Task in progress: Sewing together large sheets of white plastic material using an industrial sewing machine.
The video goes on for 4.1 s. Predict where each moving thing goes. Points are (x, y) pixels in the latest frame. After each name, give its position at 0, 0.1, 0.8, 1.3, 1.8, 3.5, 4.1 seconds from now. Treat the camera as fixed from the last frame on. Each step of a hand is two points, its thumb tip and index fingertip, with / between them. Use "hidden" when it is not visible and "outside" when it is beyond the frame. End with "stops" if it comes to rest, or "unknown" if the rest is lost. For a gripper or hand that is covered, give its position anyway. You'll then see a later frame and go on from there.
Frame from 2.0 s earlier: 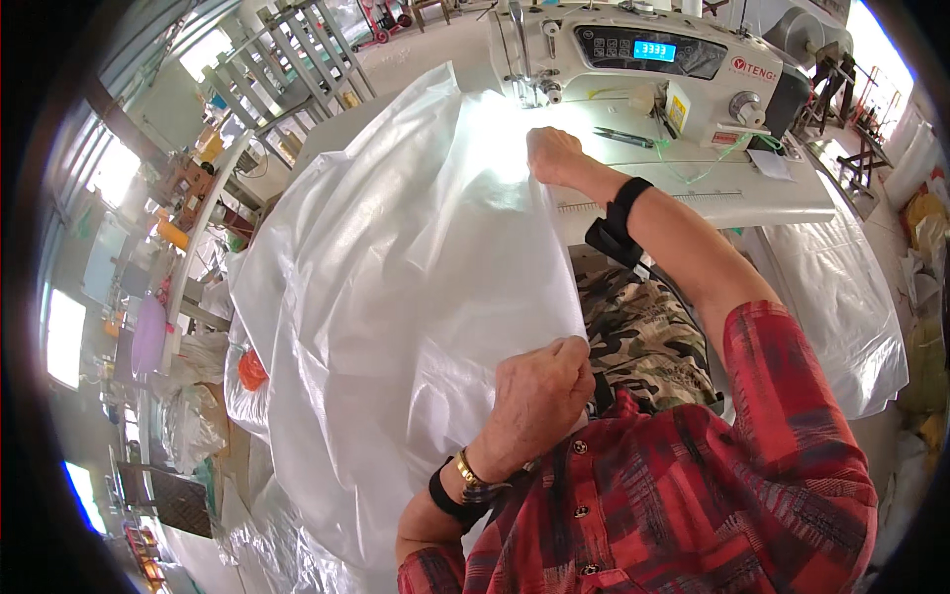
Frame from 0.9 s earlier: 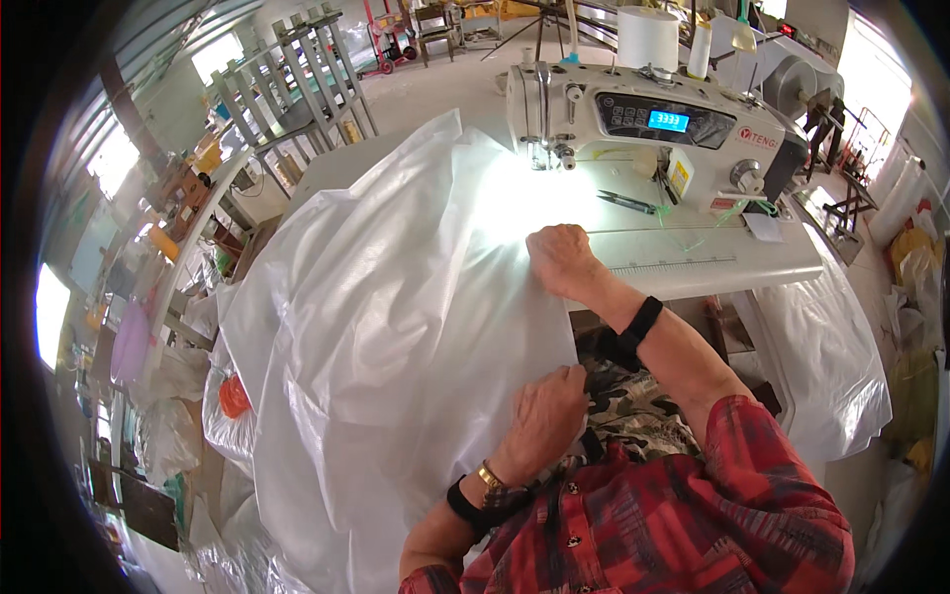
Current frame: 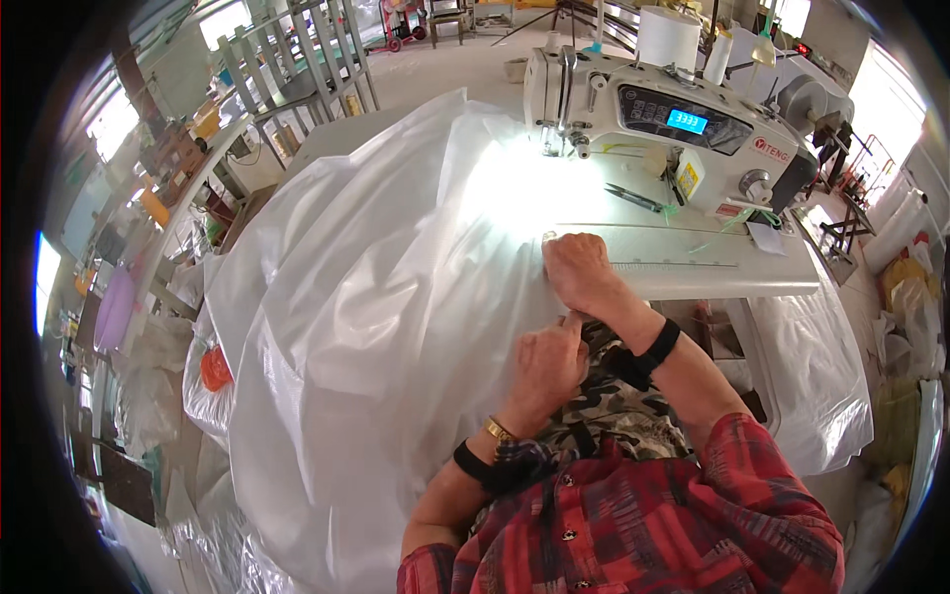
large white plastic sheet: (386, 327) (386, 322) (398, 316) (387, 313) (418, 269) (351, 230) (356, 211)
left hand: (578, 343)/(575, 329) (574, 332)/(570, 320) (581, 414)/(578, 396) (243, 394)/(221, 395) (405, 363)/(358, 344) (544, 336)/(539, 300) (511, 342)/(522, 327)
right hand: (562, 270)/(560, 263) (555, 261)/(554, 255) (554, 254)/(557, 252) (563, 259)/(559, 257) (567, 262)/(565, 263) (547, 255)/(547, 255) (543, 252)/(538, 252)

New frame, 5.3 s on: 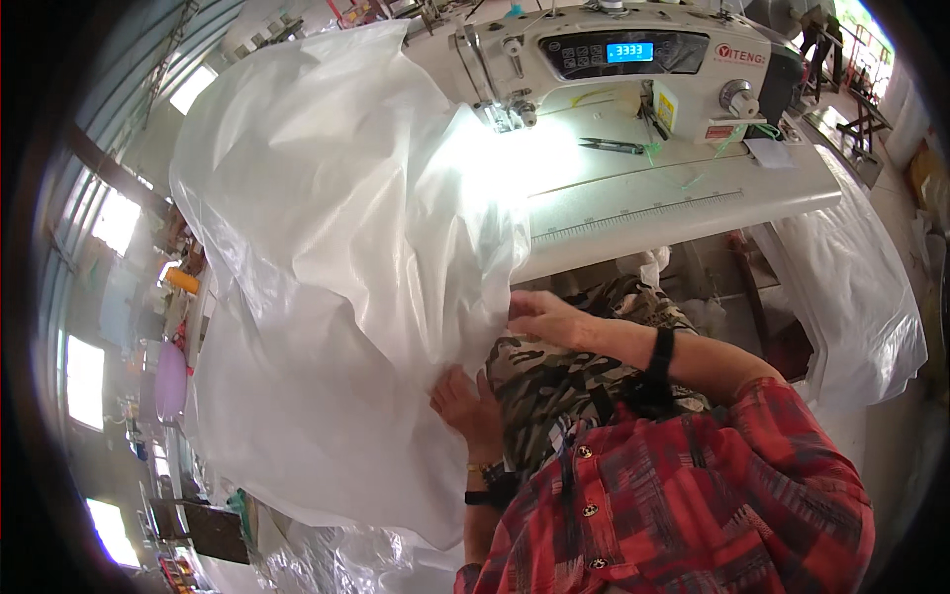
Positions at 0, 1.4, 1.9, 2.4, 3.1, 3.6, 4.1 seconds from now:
large white plastic sheet: (341, 275) (339, 276) (330, 280) (323, 276) (320, 288) (321, 287) (339, 293)
left hand: (481, 376)/(460, 369) (424, 433)/(397, 408) (468, 321)/(455, 310) (445, 274)/(433, 276) (421, 242)/(420, 253) (443, 267)/(443, 280) (498, 283)/(468, 276)
right hand: (513, 325)/(493, 309) (479, 350)/(490, 374) (480, 399)/(471, 384) (533, 253)/(523, 230) (536, 261)/(534, 264) (533, 329)/(538, 340) (571, 306)/(575, 307)

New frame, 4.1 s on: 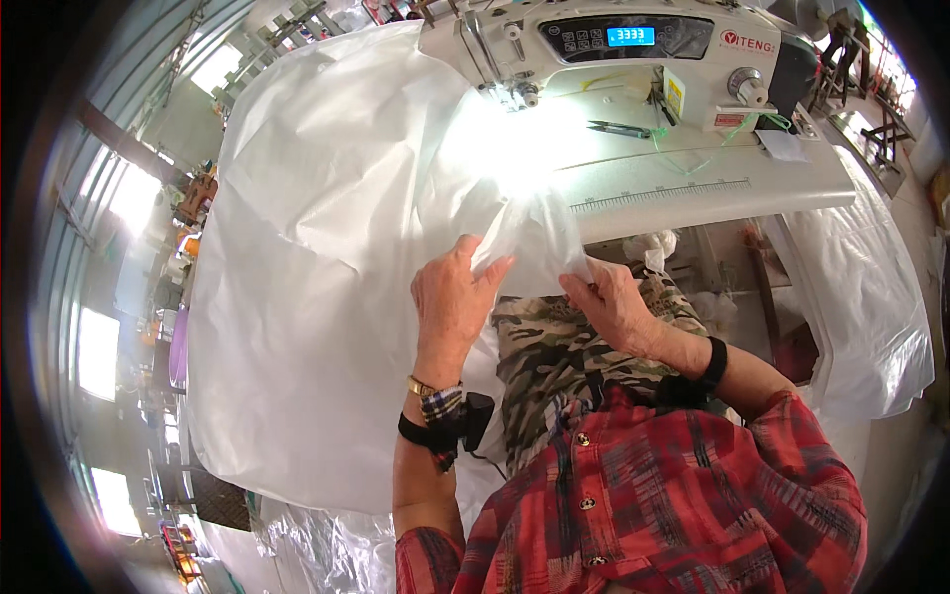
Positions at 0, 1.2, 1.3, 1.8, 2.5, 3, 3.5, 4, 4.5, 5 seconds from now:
large white plastic sheet: (344, 260) (335, 298) (337, 298) (324, 248) (332, 310) (350, 326) (360, 349) (363, 353) stops
left hand: (497, 257)/(469, 249) (522, 275)/(532, 288) (521, 271)/(531, 282) (477, 212)/(466, 217) (510, 321)/(510, 308) (528, 317)/(553, 298) (497, 323)/(497, 312) (513, 308)/(516, 307) (520, 306)/(523, 311) (521, 307)/(523, 312)
right hand: (566, 283)/(572, 285) (543, 300)/(532, 283) (542, 307)/(530, 289) (409, 255)/(409, 249) (531, 285)/(515, 281) (548, 295)/(525, 287) (549, 288)/(526, 287) (544, 290)/(528, 288) (547, 291)/(529, 288) (550, 286)/(535, 280)

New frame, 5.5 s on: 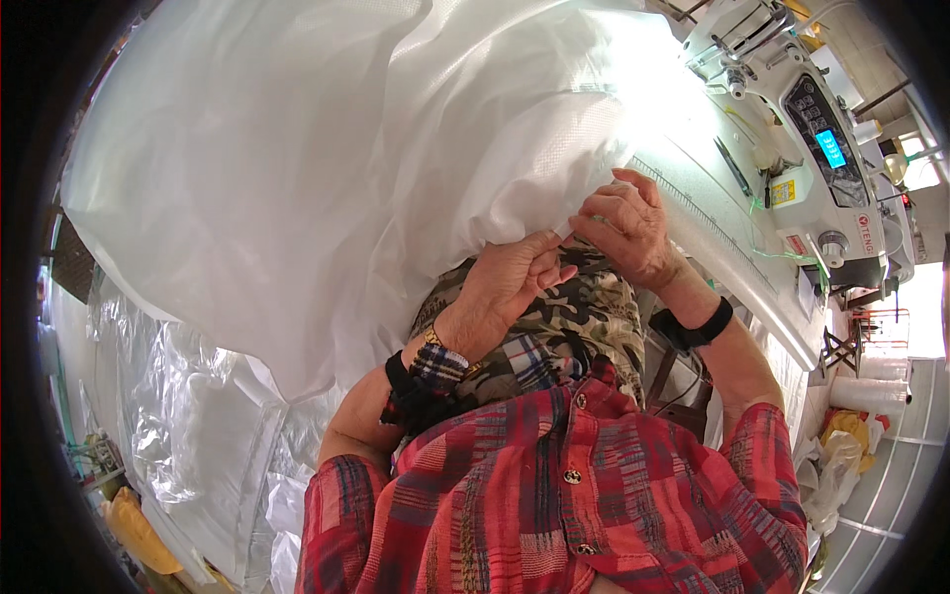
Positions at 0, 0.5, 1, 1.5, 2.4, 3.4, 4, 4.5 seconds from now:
large white plastic sheet: (330, 166) (327, 171) (328, 171) (329, 167) (366, 84) (405, 29) (459, 31) (457, 26)
left hand: (555, 230)/(554, 245) (554, 224)/(546, 244) (558, 221)/(558, 226) (563, 226)/(560, 230) (560, 230)/(566, 212) (571, 206)/(566, 212) (582, 240)/(583, 245) (598, 225)/(600, 230)
right hand: (590, 239)/(577, 220) (595, 243)/(585, 233) (590, 244)/(586, 237) (586, 237)/(580, 225) (584, 248)/(588, 229) (602, 175)/(626, 159) (623, 122)/(647, 109) (631, 134)/(646, 121)

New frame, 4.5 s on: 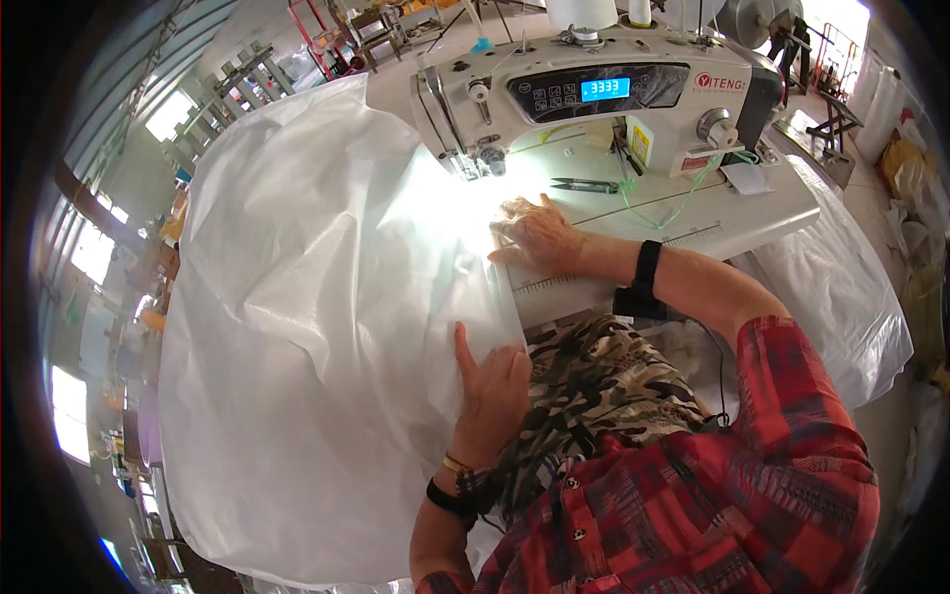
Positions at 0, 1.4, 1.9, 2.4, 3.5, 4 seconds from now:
large white plastic sheet: (327, 334) (325, 326) (310, 328) (306, 329) (302, 331) (299, 362)
left hand: (519, 363)/(522, 367) (491, 299)/(492, 288) (482, 265)/(480, 265) (483, 245)/(473, 257) (485, 241)/(481, 244) (465, 227)/(464, 216)
right hand: (493, 261)/(497, 232) (503, 247)/(487, 239) (506, 247)/(503, 241) (501, 232)/(504, 228) (493, 188)/(494, 178) (560, 199)/(560, 181)

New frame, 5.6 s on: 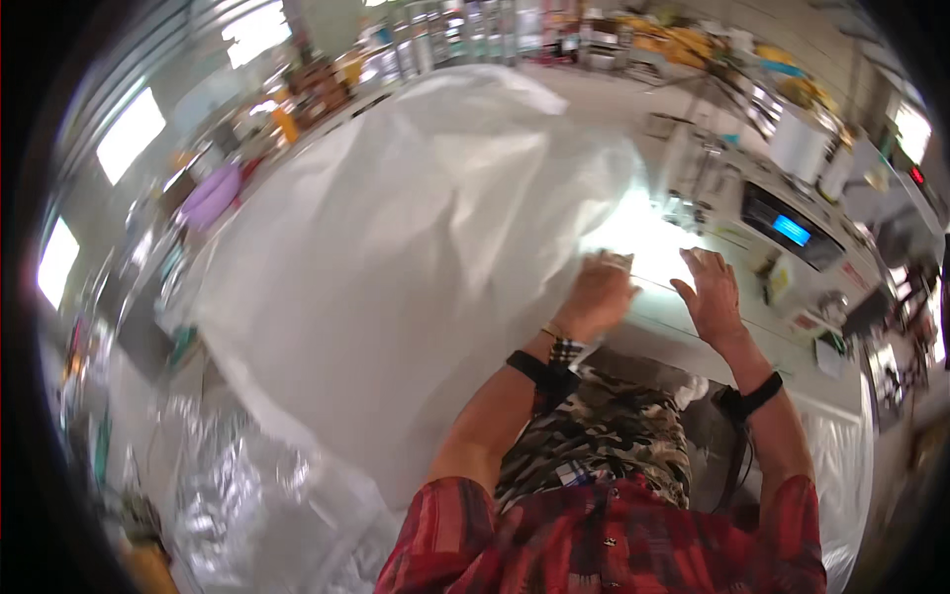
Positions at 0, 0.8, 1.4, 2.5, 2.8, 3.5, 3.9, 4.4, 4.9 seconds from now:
large white plastic sheet: (408, 267) (405, 280) (272, 446) outside outside outside hidden hidden hidden
large white plastic sheet: hidden hidden (363, 314) (363, 314) (363, 314) (380, 299) (426, 340) (512, 389) (564, 392)
left hand: (627, 288)/(621, 264) (438, 356)/(429, 341) (208, 491)/(197, 480) (404, 355)/(393, 350) (420, 344)/(406, 335) (388, 330)/(387, 335) (468, 425)/(468, 425) (446, 513)/(455, 509) (600, 452)/(593, 433)
right hand: (677, 281)/(684, 253) (521, 330)/(518, 305) (546, 297)/(531, 290) (590, 282)/(576, 277) (591, 286)/(578, 284) (587, 289)/(575, 285) (532, 388)/(520, 371) (572, 408)/(569, 404) (621, 459)/(627, 458)

